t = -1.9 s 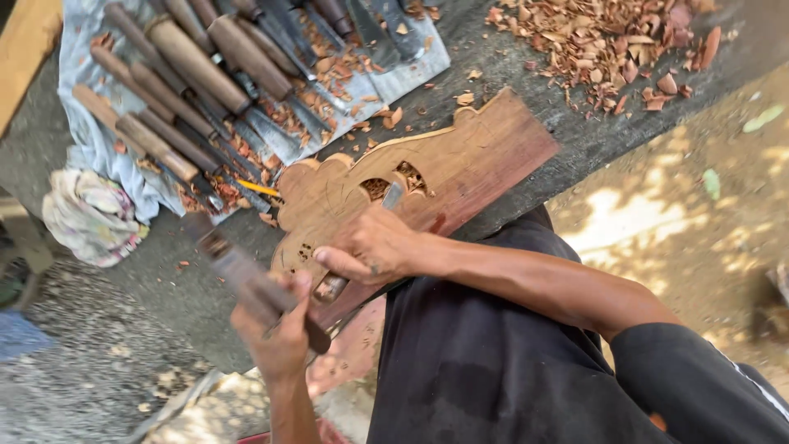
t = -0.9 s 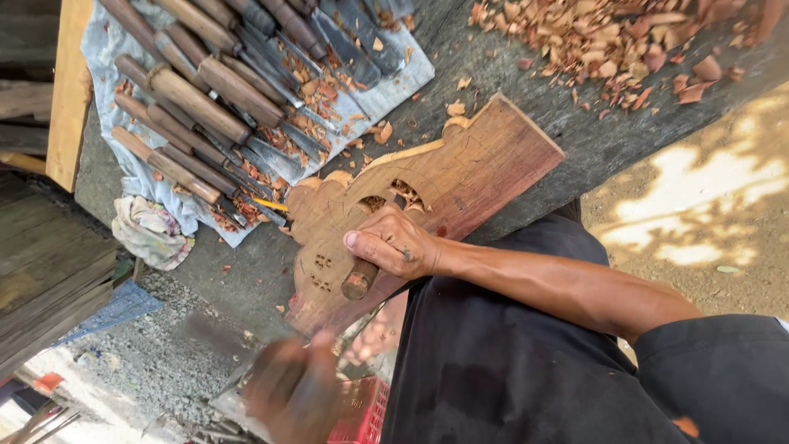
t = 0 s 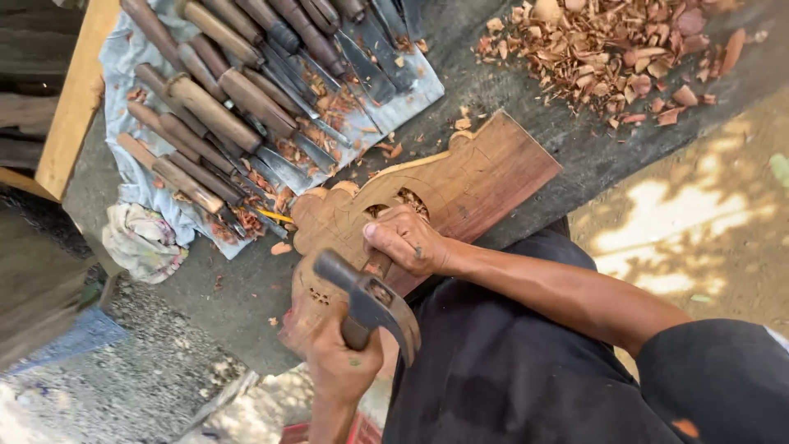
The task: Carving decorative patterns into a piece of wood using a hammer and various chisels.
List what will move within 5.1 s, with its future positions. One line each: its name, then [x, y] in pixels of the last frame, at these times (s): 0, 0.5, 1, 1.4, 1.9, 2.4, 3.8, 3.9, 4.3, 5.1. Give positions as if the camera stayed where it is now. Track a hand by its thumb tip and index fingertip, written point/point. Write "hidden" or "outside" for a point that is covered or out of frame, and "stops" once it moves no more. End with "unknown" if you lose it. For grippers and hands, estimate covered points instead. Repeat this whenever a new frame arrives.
claw hammer: [367, 306] [349, 249] [343, 245] [311, 313] [308, 375] [379, 414] [346, 262] [346, 262] [347, 301] [401, 414]
wooden-handled chisel: [387, 247] [437, 142] [405, 199] [399, 265] [417, 248] [424, 238] [451, 301] [446, 288] [432, 260] [442, 249]
left hand: [366, 308]/[354, 294] [367, 258]/[357, 270] [364, 258]/[354, 269] [349, 301]/[344, 311] [366, 344]/[353, 367] [416, 339]/[401, 333] [375, 266]/[374, 283] [377, 270]/[374, 283] [384, 308]/[382, 317] [444, 364]/[426, 367]
right hand: [372, 221]/[379, 243] [426, 117]/[429, 170] [359, 219]/[392, 226] [376, 289]/[404, 289] [390, 253]/[419, 258] [399, 236]/[427, 245] [422, 319]/[449, 317] [423, 305]/[451, 303] [406, 273]/[435, 275] [417, 237]/[447, 246]

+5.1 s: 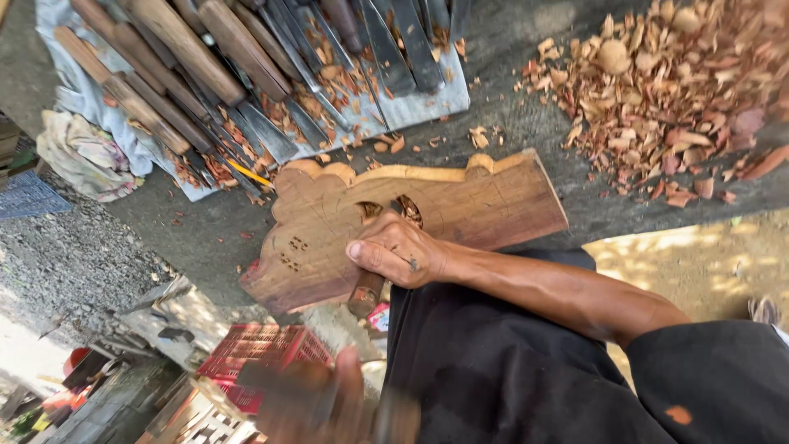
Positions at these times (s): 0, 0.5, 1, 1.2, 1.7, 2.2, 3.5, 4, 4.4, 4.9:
claw hammer: [302, 397] [361, 326] [289, 284] [281, 250] [259, 244] [153, 266] [277, 299] [195, 265] [175, 283] [274, 288]
wooden-handled chisel: [378, 261] [382, 259] [338, 215] [365, 273] [320, 313] [329, 258] [332, 264] [314, 255] [315, 250] [327, 256]
left hand: [354, 360]/[337, 361] [356, 338]/[344, 326] [312, 298]/[306, 294] [305, 262]/[300, 265] [285, 257]/[279, 264] [224, 272]/[202, 276] [279, 300]/[269, 292] [232, 287]/[217, 293] [229, 294]/[212, 298] [269, 300]/[258, 305]
right hand: [355, 248]/[385, 257] [358, 249]/[385, 260] [311, 209]/[322, 204] [328, 281]/[352, 274] [281, 331]/[312, 328] [303, 256]/[328, 267] [317, 250]/[333, 257] [285, 246]/[302, 261] [292, 236]/[313, 256] [316, 240]/[331, 255]

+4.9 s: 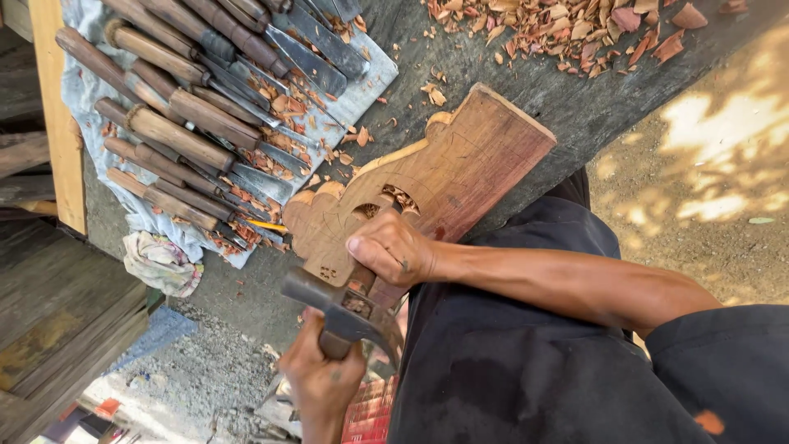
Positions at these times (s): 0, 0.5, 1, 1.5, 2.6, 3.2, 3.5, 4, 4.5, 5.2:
claw hammer: [345, 316] [322, 320] [351, 283] [354, 290] outside outside outside [520, 371] [549, 437] [407, 241]
wooden-handled chisel: [372, 257] [354, 211] [369, 140] [478, 146] [484, 297] [494, 279] [489, 274] [491, 272] [482, 262] [498, 258]
carved wooden panel: [397, 216] [397, 216] [397, 216] [398, 264] [435, 227] stops
left hand: [347, 329]/[338, 337] [350, 317]/[343, 314] [369, 304]/[358, 312] [358, 310]/[349, 315] [475, 440]/outside [532, 435]/outside [547, 369]/[527, 373] [536, 381]/[505, 371] [541, 386]/[529, 381] [430, 254]/[432, 276]
right hand: [353, 244]/[377, 256] [349, 186]/[362, 214] [372, 200]/[340, 111] [436, 161]/[458, 136] [459, 333]/[495, 322] [467, 303]/[503, 300] [461, 291]/[500, 288] [456, 278]/[492, 280] [456, 265]/[494, 269] [462, 239]/[498, 262]

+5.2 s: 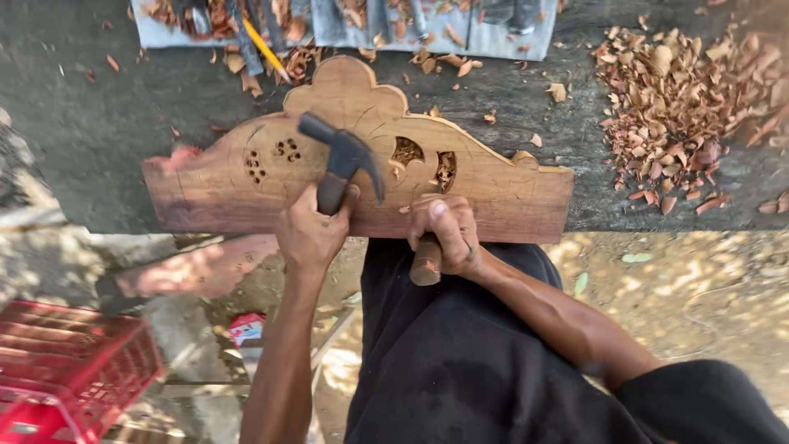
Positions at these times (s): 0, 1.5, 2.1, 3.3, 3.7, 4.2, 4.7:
claw hammer: [341, 163] [328, 283] [340, 283] hidden [370, 350] [352, 263] [351, 148]
wooden-handled chisel: [432, 241] [445, 249] [451, 244] [465, 234] [463, 220] [456, 227] [465, 159]
left hand: [352, 190]/[328, 205] [377, 281]/[372, 299] [391, 284]/[388, 311] [410, 330]/[389, 320] [403, 337]/[383, 320] [382, 270]/[365, 260] [367, 176]/[345, 197]
right hand: [433, 210]/[417, 242] [423, 258]/[438, 267] [431, 247]/[446, 259] [445, 223]/[459, 240] [447, 211]/[455, 233] [444, 193]/[442, 237] [452, 144]/[465, 177]

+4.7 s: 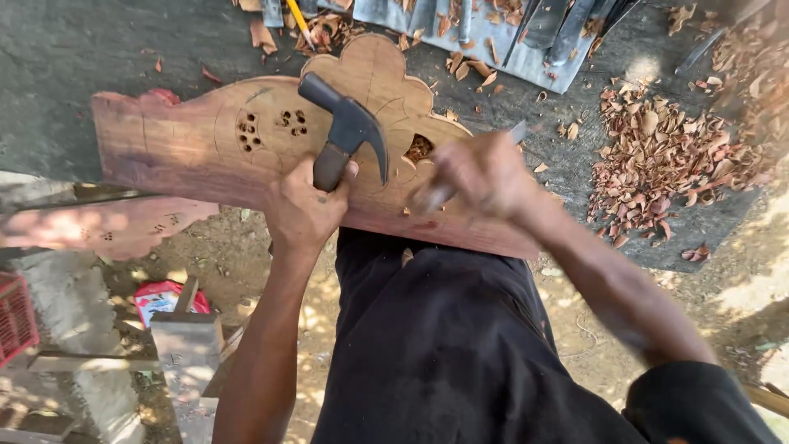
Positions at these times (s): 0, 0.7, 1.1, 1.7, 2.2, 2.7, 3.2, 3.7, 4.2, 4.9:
claw hammer: [345, 136] [318, 228] [335, 236] [320, 297] [315, 309] [385, 374] [386, 322] [386, 286] [285, 130] [290, 99]
wooden-handled chisel: [471, 169] [448, 242] [452, 236] [460, 228] [465, 228] [478, 216] [471, 217] [470, 218] [634, 163] [532, 155]
carved wooden panel: [330, 160] [330, 160] [330, 160] [330, 160] [330, 160] [330, 160] [330, 160] [330, 160] [330, 160] [342, 143]
left hand: [358, 168]/[328, 186] [358, 253]/[354, 249] [380, 252]/[372, 266] [383, 289]/[362, 311] [381, 297]/[360, 335] [418, 313]/[395, 330] [370, 364]/[368, 346] [386, 296]/[378, 282] [301, 178]/[291, 178] [274, 129]/[234, 116]
right hand: [466, 151]/[463, 187] [425, 249]/[439, 267] [432, 237]/[446, 260] [443, 227]/[453, 250] [449, 222]/[459, 249] [469, 189]/[476, 228] [464, 188]/[464, 231] [453, 167]/[447, 213] [657, 160]/[596, 160] [514, 148]/[510, 150]

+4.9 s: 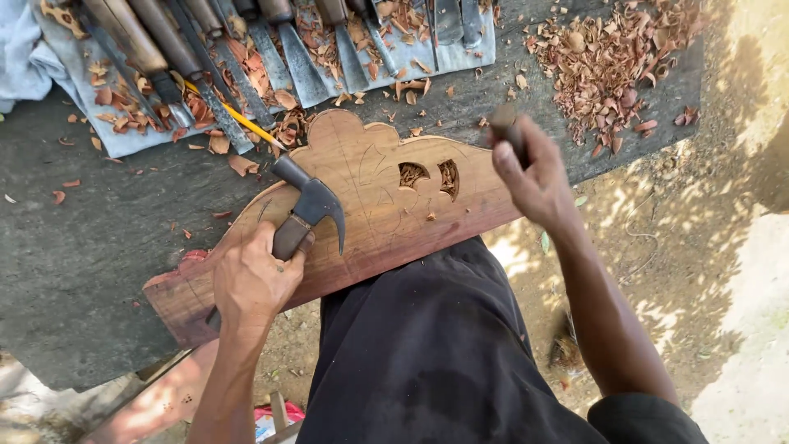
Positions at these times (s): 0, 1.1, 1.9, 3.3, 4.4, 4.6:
claw hammer: [308, 210] [325, 256] [333, 276] [344, 347] [447, 304] [425, 346]
wooden-handled chisel: [515, 146] [461, 237] [457, 239] [463, 229] [461, 225] [467, 215]
carved wooden panel: [357, 216] [404, 211] stops
left hand: [310, 239]/[275, 248] [367, 269]/[357, 273] [373, 286]/[365, 290] [381, 313]/[374, 345] [436, 294]/[422, 284] [434, 293]/[423, 278]
right hand: [503, 151]/[493, 149] [477, 277]/[456, 260] [471, 288]/[463, 266] [464, 242]/[463, 258] [453, 214]/[459, 235] [462, 209]/[462, 229]

